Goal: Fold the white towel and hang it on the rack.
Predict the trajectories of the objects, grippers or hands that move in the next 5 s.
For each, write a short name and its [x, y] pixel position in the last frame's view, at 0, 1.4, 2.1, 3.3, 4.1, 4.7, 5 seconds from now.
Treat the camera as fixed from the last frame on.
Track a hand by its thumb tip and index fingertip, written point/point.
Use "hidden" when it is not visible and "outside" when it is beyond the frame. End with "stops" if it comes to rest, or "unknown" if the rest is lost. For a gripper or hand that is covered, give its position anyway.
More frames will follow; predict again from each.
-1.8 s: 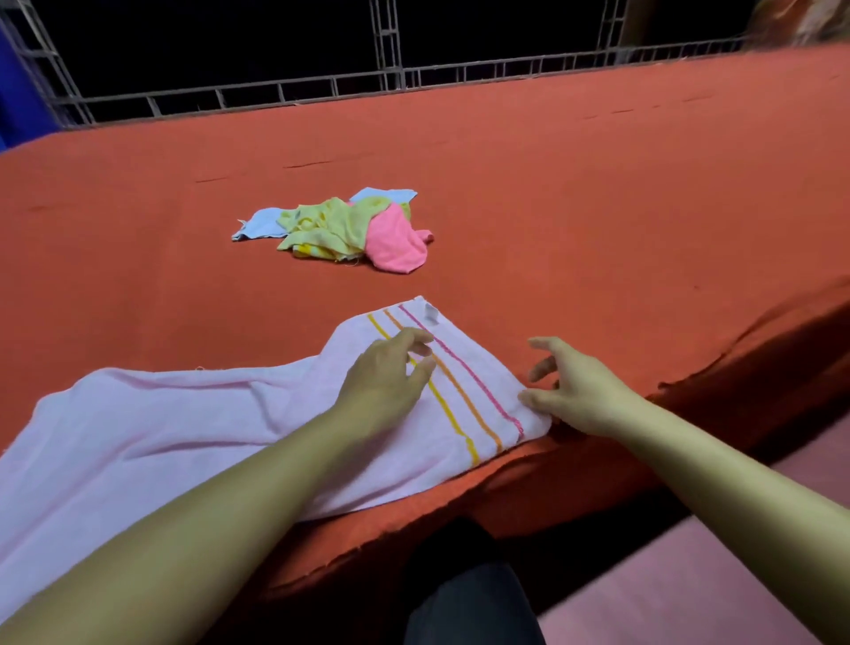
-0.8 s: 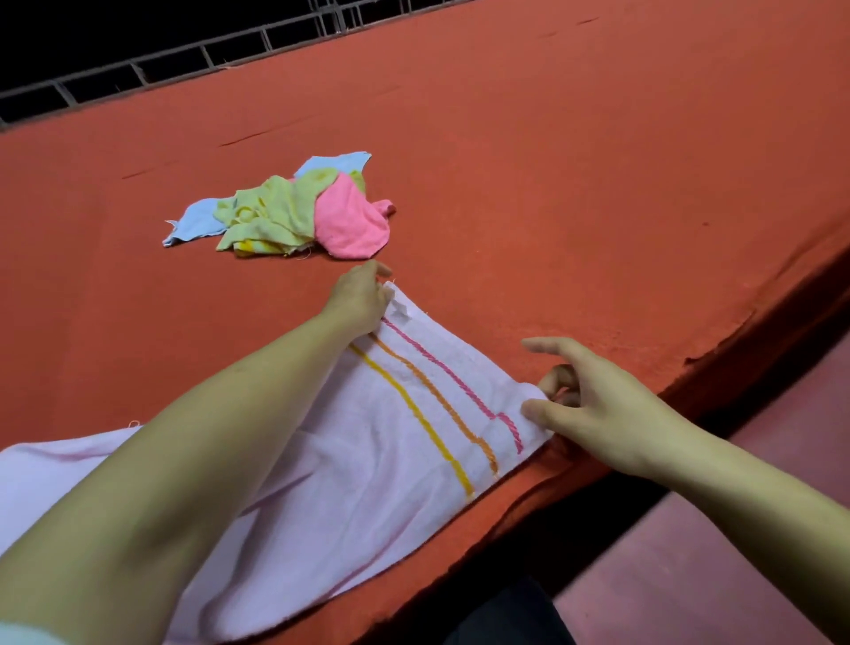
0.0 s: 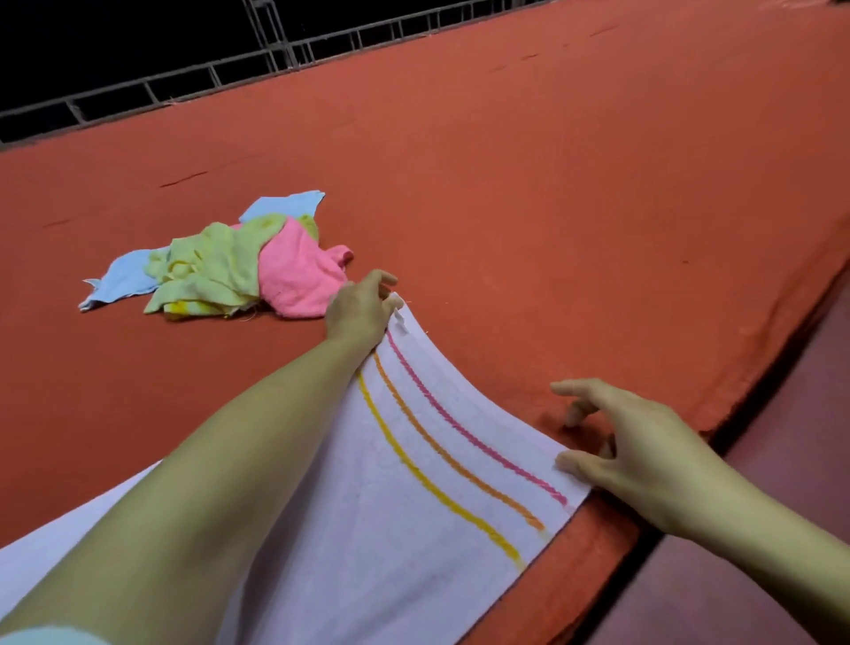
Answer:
white towel with colored stripes: [359, 532] outside outside outside outside outside outside
left hand: [398, 298]/[392, 282] outside outside outside outside outside outside
right hand: [557, 464]/[543, 388] outside outside outside outside [34, 531]/[9, 488] outside

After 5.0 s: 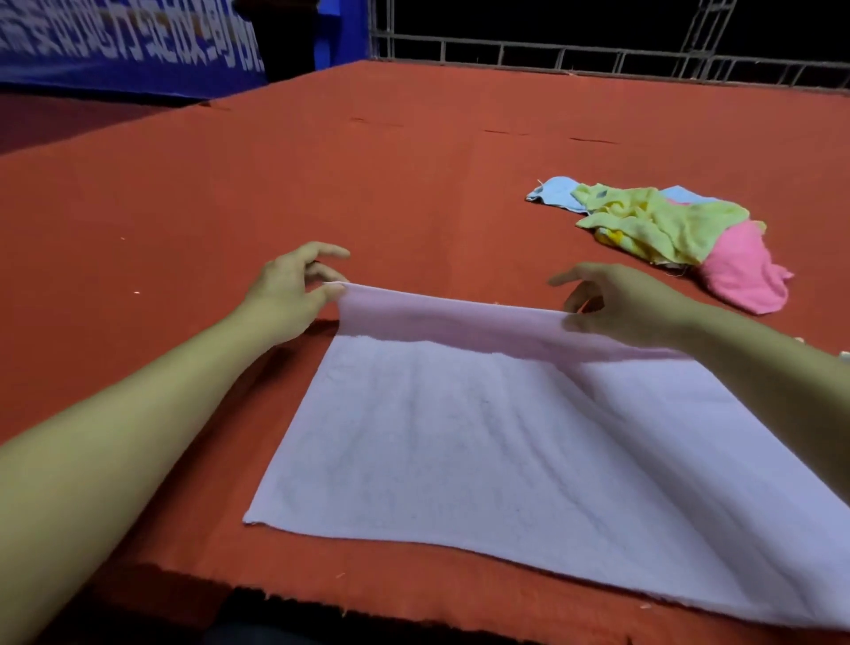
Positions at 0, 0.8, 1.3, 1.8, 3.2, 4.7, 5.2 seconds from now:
white towel with colored stripes: [584, 446] [577, 508] [621, 500] [682, 519] [684, 483] [776, 520] [781, 501]
left hand: [339, 287]/[350, 258] [266, 513]/[281, 469] [293, 501]/[307, 467] [713, 463]/[741, 451] outside outside outside
right hand: [565, 326]/[548, 286] [614, 556]/[594, 517] [616, 569]/[599, 511] [844, 445]/[828, 404] outside outside outside

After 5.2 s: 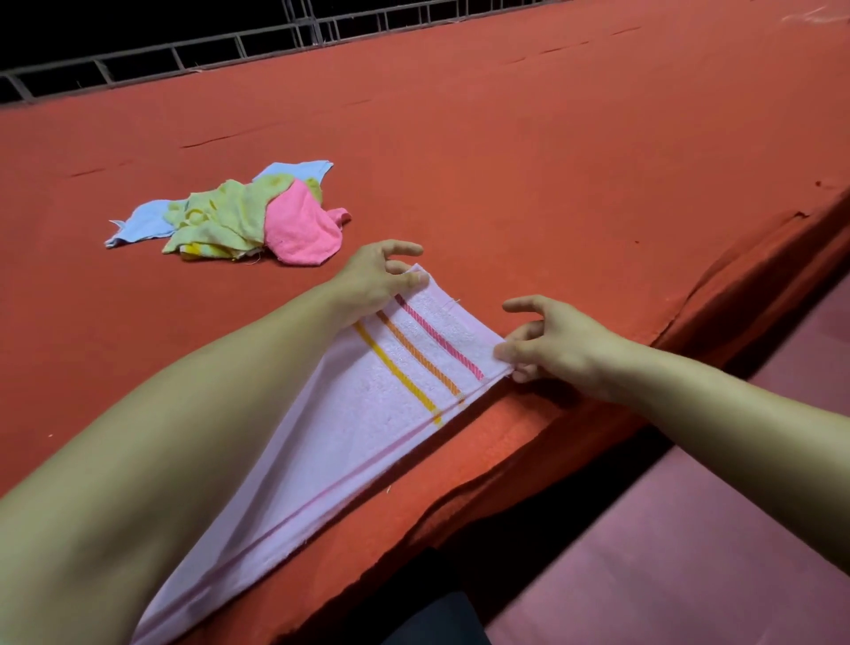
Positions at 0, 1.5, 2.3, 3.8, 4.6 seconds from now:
white towel with colored stripes: [319, 439] [168, 530] [153, 565] [180, 518] [108, 597]
left hand: [427, 281]/[423, 253] [159, 588]/[174, 556] outside/[174, 628] [297, 571]/[294, 532] outside
right hand: [497, 355]/[502, 309] [352, 454]/[330, 440] [393, 493]/[348, 473] [515, 357]/[517, 306] [225, 539]/[202, 514]

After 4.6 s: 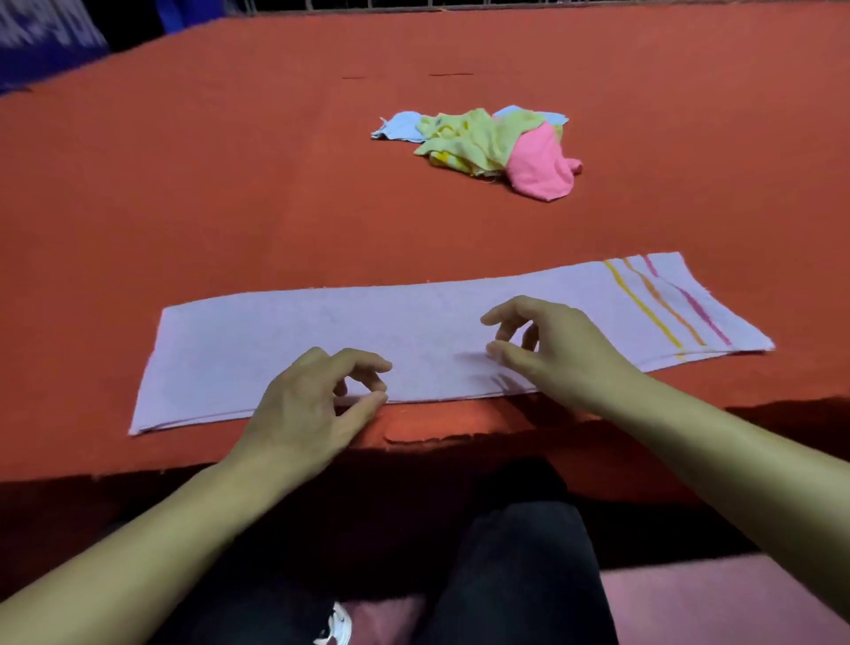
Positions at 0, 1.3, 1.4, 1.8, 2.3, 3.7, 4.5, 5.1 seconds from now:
white towel with colored stripes: [432, 339] [349, 327] [349, 327] [394, 352] [373, 356] [494, 352] [494, 356] [507, 350]
left hand: [376, 403]/[390, 375] [120, 410]/[132, 371] [133, 344]/[147, 325] [201, 314]/[205, 296] [137, 334]/[133, 285] [497, 319]/[494, 293] [490, 319]/[507, 289] [501, 378]/[526, 343]
right hand: [492, 348]/[483, 324] [191, 398]/[175, 354] [226, 348]/[207, 316] [357, 290]/[348, 266] [351, 310]/[329, 262] [684, 249]/[664, 224] [716, 238]/[694, 203] [764, 330]/[750, 290]

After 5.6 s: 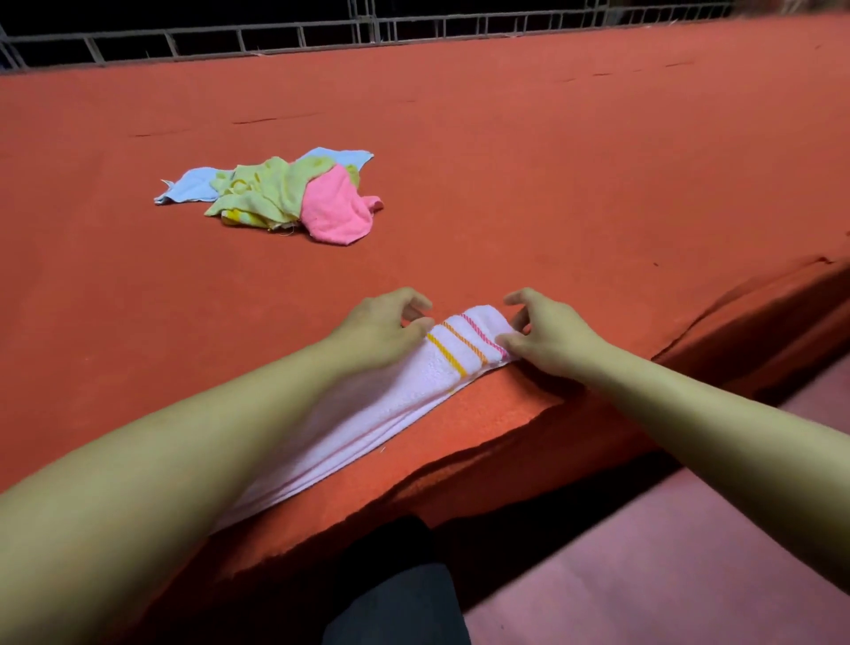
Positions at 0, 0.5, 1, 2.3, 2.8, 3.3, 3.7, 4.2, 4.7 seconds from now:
white towel with colored stripes: [332, 426] [356, 413] [390, 400] [227, 472] [136, 521] [166, 497] [89, 528] outside [46, 534]
left hand: [429, 322]/[430, 310] [501, 312]/[488, 288] [525, 295]/[517, 274] [148, 531]/[158, 489] outside outside outside outside outside
right hand: [501, 337]/[505, 300] [495, 338]/[509, 288] [543, 319]/[550, 284] [288, 453]/[259, 436] [155, 480]/[129, 475] outside outside outside outside

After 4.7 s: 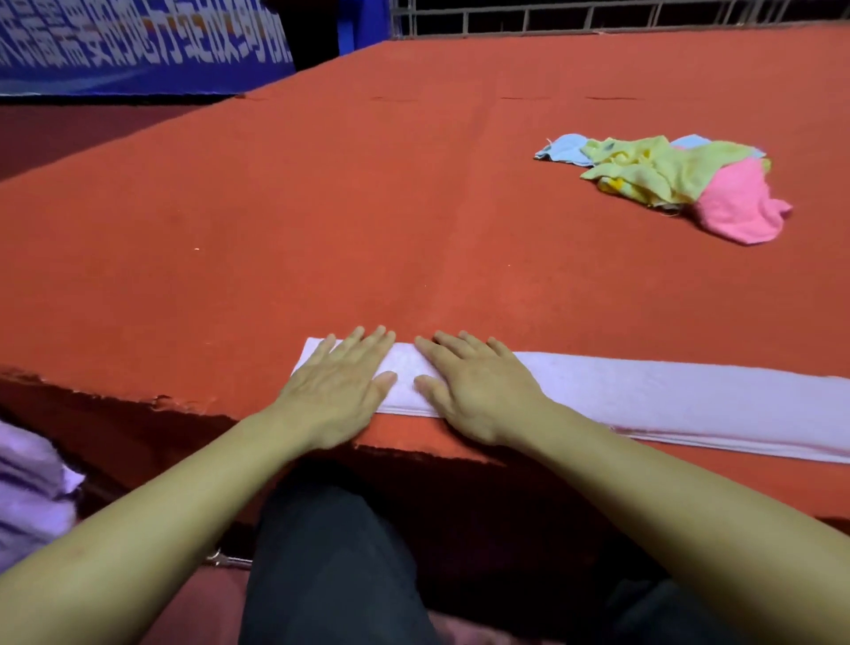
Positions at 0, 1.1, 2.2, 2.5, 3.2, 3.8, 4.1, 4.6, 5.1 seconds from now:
white towel with colored stripes: [598, 392] [598, 392] [760, 405] [744, 394] [677, 396] [416, 386] [430, 386] [460, 379] [460, 379]
left hand: [393, 375]/[388, 329] [781, 401]/[782, 343] outside outside [649, 319]/[610, 222] [310, 369]/[279, 321] [311, 331]/[323, 301] [397, 365]/[395, 324] [448, 379]/[450, 328]
right hand: [421, 376]/[420, 334] [832, 379]/[825, 337] outside outside [614, 238]/[606, 183] [307, 325]/[298, 279] [362, 315]/[354, 285] [476, 375]/[485, 327] [515, 378]/[522, 329]

